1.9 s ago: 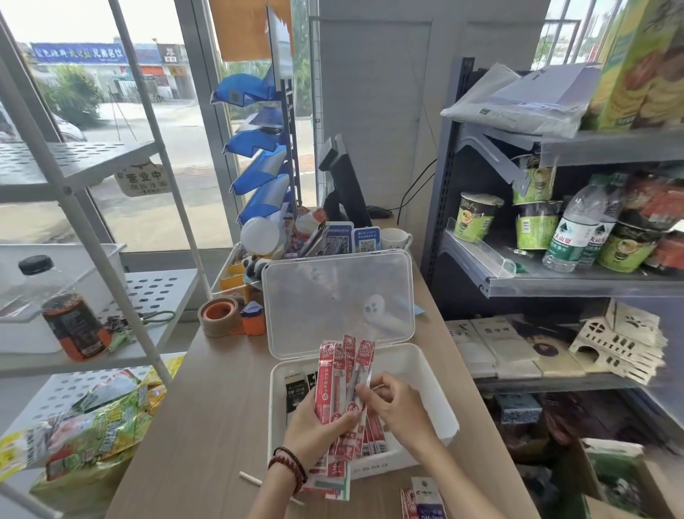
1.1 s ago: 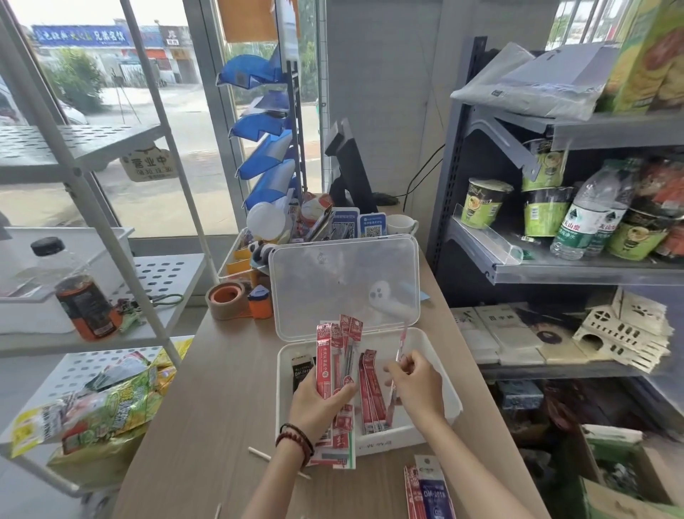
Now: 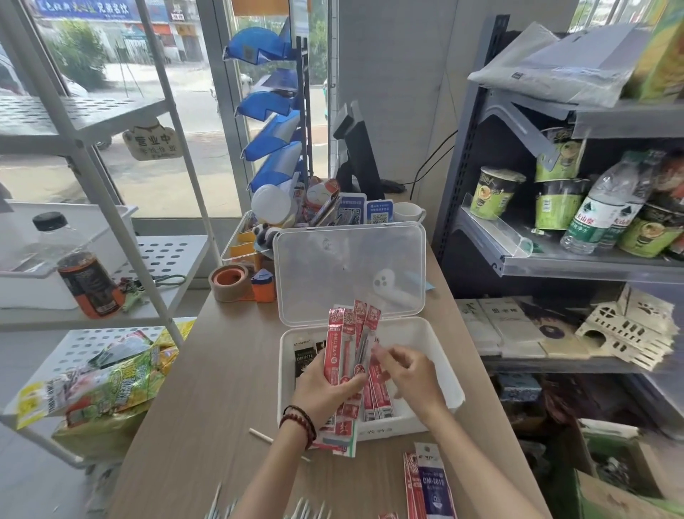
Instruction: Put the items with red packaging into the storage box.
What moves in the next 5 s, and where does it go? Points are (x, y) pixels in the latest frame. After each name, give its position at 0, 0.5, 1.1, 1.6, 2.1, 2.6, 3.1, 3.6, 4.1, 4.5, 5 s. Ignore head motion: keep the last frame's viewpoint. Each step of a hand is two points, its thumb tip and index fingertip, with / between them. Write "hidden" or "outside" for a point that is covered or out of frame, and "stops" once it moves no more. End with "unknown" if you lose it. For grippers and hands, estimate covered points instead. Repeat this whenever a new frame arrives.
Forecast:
bunch of red pen refill packs: (342, 377) (340, 373) (338, 370) (337, 373) (343, 375) (343, 375) (335, 369) (329, 359) (286, 344) (234, 361) (228, 373)
red pen refill pack: (367, 348) (390, 356) (374, 367) (377, 376) hidden hidden hidden hidden hidden hidden hidden
narrow white refill pack with red top: hidden hidden hidden hidden hidden (364, 402) (364, 389) (391, 369) (380, 353) (313, 358) (294, 376)
left hand: (369, 377)/(354, 354) (368, 371)/(349, 352) (363, 365)/(345, 348) (362, 364)/(344, 348) (373, 373)/(353, 347) (371, 374)/(351, 353) (360, 365)/(340, 345) (354, 360)/(335, 342) (313, 345)/(296, 337) (259, 359)/(243, 353) (255, 372)/(237, 364)
right hand: (374, 344)/(370, 360) (385, 348)/(397, 362) (375, 373)/(374, 366) (372, 376)/(372, 370) (364, 350)/(366, 360) (373, 345)/(374, 358) (362, 357)/(364, 367) (379, 342)/(394, 357) (354, 341)/(372, 338) (314, 359)/(309, 341) (293, 377)/(298, 367)

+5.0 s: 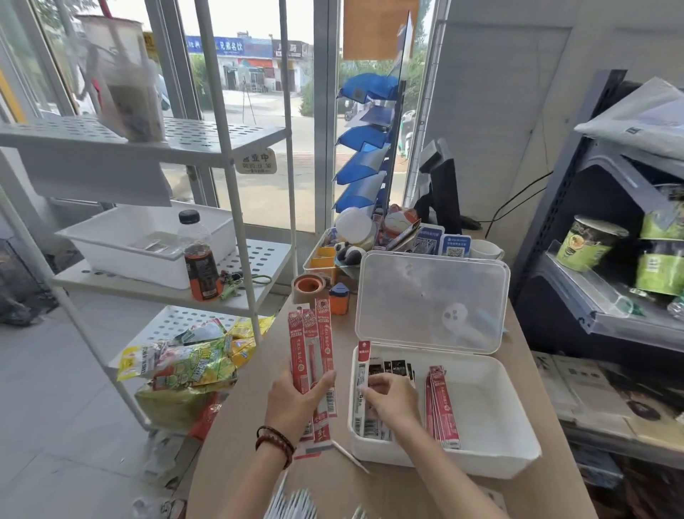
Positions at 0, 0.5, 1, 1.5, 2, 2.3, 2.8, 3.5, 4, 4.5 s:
bunch of red pen refill packs: (312, 369) (354, 384) (406, 387) (397, 389) (404, 392) (402, 393) (389, 381) (354, 368) (324, 391) (323, 391)
narrow white refill pack with red top: (361, 387) (369, 381) (378, 374) stops
red pen refill pack: (326, 355) (374, 367) (445, 383) (439, 406) hidden hidden hidden hidden hidden hidden
wide red and white refill pack: hidden hidden hidden hidden (430, 392) (448, 390) (442, 389) (427, 390) (431, 391) (388, 389)
left hand: (336, 374)/(318, 363) (382, 386)/(373, 371) (435, 394)/(426, 382) (425, 386)/(413, 387) (429, 393)/(417, 399) (425, 391)/(414, 397) (415, 378)/(401, 384) (375, 360)/(369, 366) (345, 380)/(338, 388) (345, 384)/(338, 388)
right hand: (360, 388)/(365, 380) (378, 367)/(371, 373) (441, 384)/(441, 382) (431, 406)/(440, 396) (432, 385)/(432, 389) (466, 373)/(465, 381) (461, 361)/(465, 362) (418, 379)/(427, 365) (428, 377)/(435, 364) (386, 380)/(387, 366)

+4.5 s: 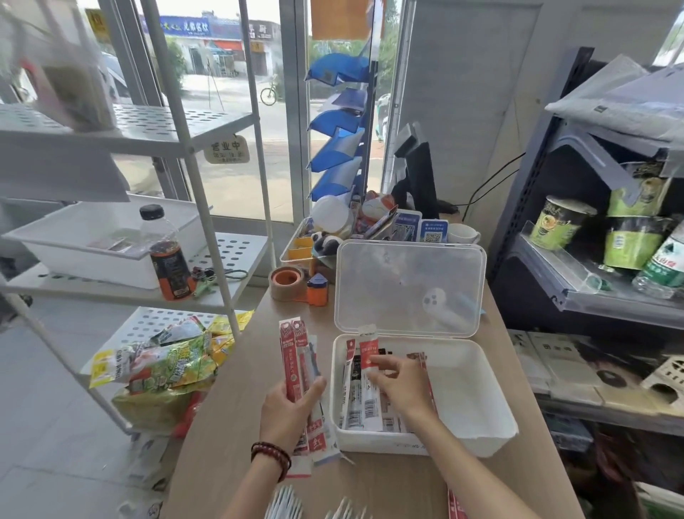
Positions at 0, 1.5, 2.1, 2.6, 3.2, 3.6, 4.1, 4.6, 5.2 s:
bunch of red pen refill packs: (302, 387) (370, 370) (350, 370) (350, 369) (345, 369) (319, 368) (331, 361) (331, 354) (315, 359)
narrow white refill pack with red top: hidden (435, 382) (390, 390) (391, 379) (391, 379) (391, 379) hidden hidden hidden
grey and white refill pack: hidden hidden hidden hidden (387, 363) (356, 388) hidden hidden hidden
wide red and white refill pack: hidden hidden hidden hidden hidden hidden (350, 374) (369, 379) (358, 385)
left hand: (325, 379)/(317, 383) (394, 365)/(384, 364) (376, 361)/(364, 372) (379, 362)/(363, 365) (369, 362)/(360, 364) (342, 351)/(338, 359) (357, 351)/(350, 353) (356, 356)/(351, 360) (334, 354)/(336, 363)
right hand: (367, 370)/(368, 357) (436, 367)/(436, 366) (390, 373)/(403, 364) (373, 392)/(378, 382) (389, 378)/(393, 367) (359, 407)/(359, 381) (370, 369)/(371, 370) (372, 369)/(376, 361) (363, 369)/(359, 359)

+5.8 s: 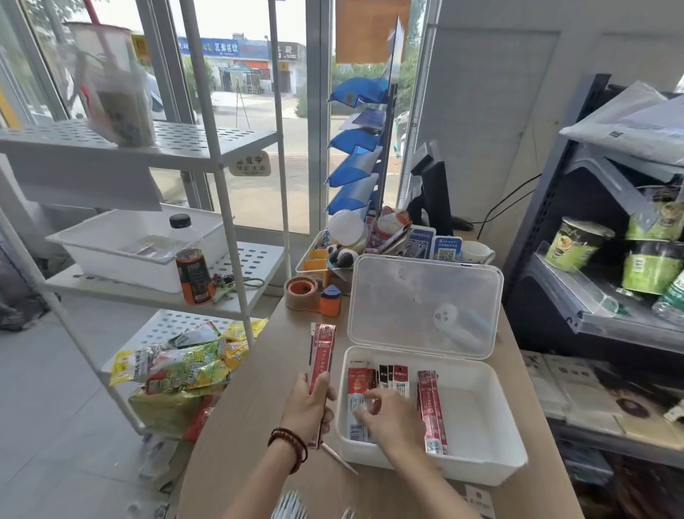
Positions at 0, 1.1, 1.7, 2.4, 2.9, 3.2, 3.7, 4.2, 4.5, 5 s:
bunch of red pen refill packs: (320, 380) (336, 391) (388, 382) (388, 379) (397, 388) (401, 389) (390, 383) (393, 385) hidden hidden
red pen refill pack: hidden (348, 394) (428, 390) (422, 404) hidden hidden hidden hidden hidden hidden
red pen refill pack: hidden hidden hidden hidden (405, 393) (417, 397) (432, 395) (424, 407) hidden hidden
red pen refill pack: hidden hidden hidden hidden hidden hidden hidden hidden (408, 384) (428, 393)
purple and white refill pack: hidden (329, 374) (382, 374) (380, 370) (390, 376) (395, 378) (384, 376) stops
left hand: (328, 373)/(325, 389) (346, 398)/(353, 395) (399, 387)/(398, 385) (399, 381)/(392, 367) (425, 405)/(403, 376) (419, 402)/(408, 385) (407, 392)/(398, 385) (409, 384)/(399, 383) (405, 382)/(402, 385) (408, 384)/(405, 384)
right hand: (354, 404)/(360, 385) (339, 404)/(360, 376) (416, 405)/(433, 379) (419, 397)/(426, 391) (406, 389)/(411, 393) (415, 389)/(418, 402) (422, 383)/(429, 387) (415, 394)/(418, 384) (407, 385)/(411, 383) (432, 395)/(433, 365)

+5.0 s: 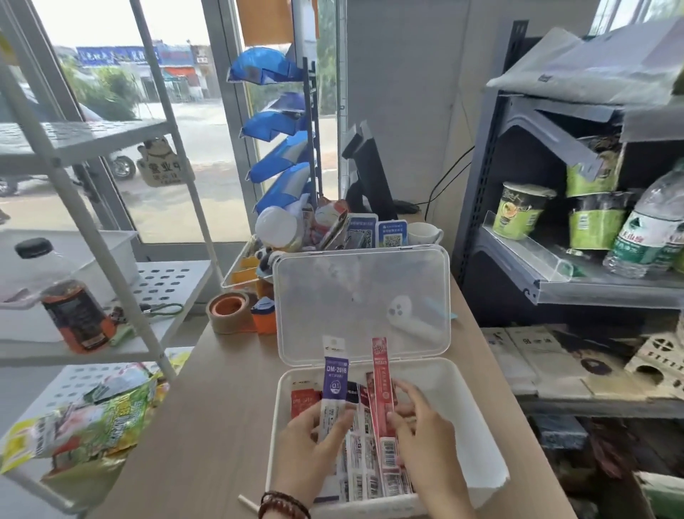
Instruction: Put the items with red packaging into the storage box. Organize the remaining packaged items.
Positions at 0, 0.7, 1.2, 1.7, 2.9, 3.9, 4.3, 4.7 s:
purple and white refill pack: (332, 407) (337, 423) (349, 424) (350, 400) (307, 441) stops
left hand: (355, 411)/(352, 409) (342, 407)/(342, 404) (347, 413)/(351, 416) (331, 412)/(343, 393) outside outside outside outside
right hand: (389, 414)/(386, 375) (392, 428)/(379, 410) (350, 427)/(363, 416) (357, 379)/(359, 372) outside outside outside outside

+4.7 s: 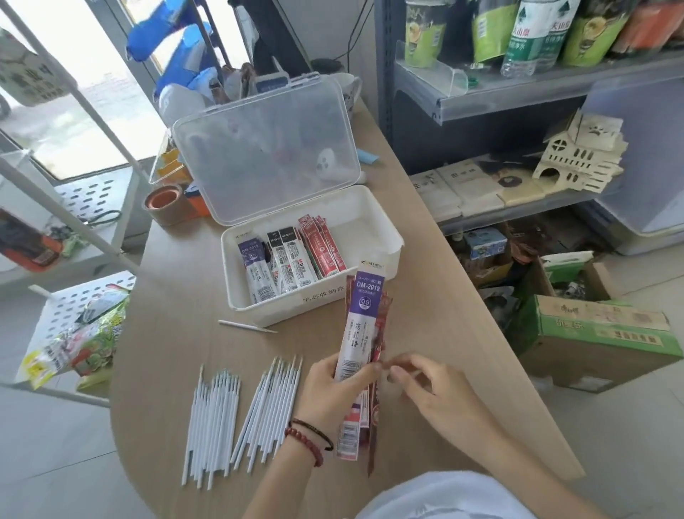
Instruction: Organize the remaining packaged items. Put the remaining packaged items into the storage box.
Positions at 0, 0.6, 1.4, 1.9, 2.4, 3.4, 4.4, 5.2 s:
bunch of purple and red refill packs: (361, 358) (315, 377) (322, 375) (275, 313) (291, 299) (261, 242) (269, 245) (274, 246)
red pen refill pack: hidden (353, 376) (371, 371) (326, 314) (330, 286) (324, 229) hidden hidden
red pen refill pack: hidden hidden hidden hidden hidden (280, 212) (303, 248) (324, 244)
left hand: (379, 367)/(377, 366) (340, 371)/(337, 359) (344, 365)/(341, 354) (293, 303)/(291, 295) (302, 285)/(311, 276) (271, 227)/(273, 229) (283, 231)/(287, 238) (292, 233)/(286, 237)
right hand: (388, 368)/(380, 364) (349, 366)/(354, 371) (352, 374)/(360, 368) (310, 318)/(316, 305) (312, 290)/(324, 274) (319, 229)/(319, 225) (298, 246)/(308, 248) (317, 248)/(317, 223)

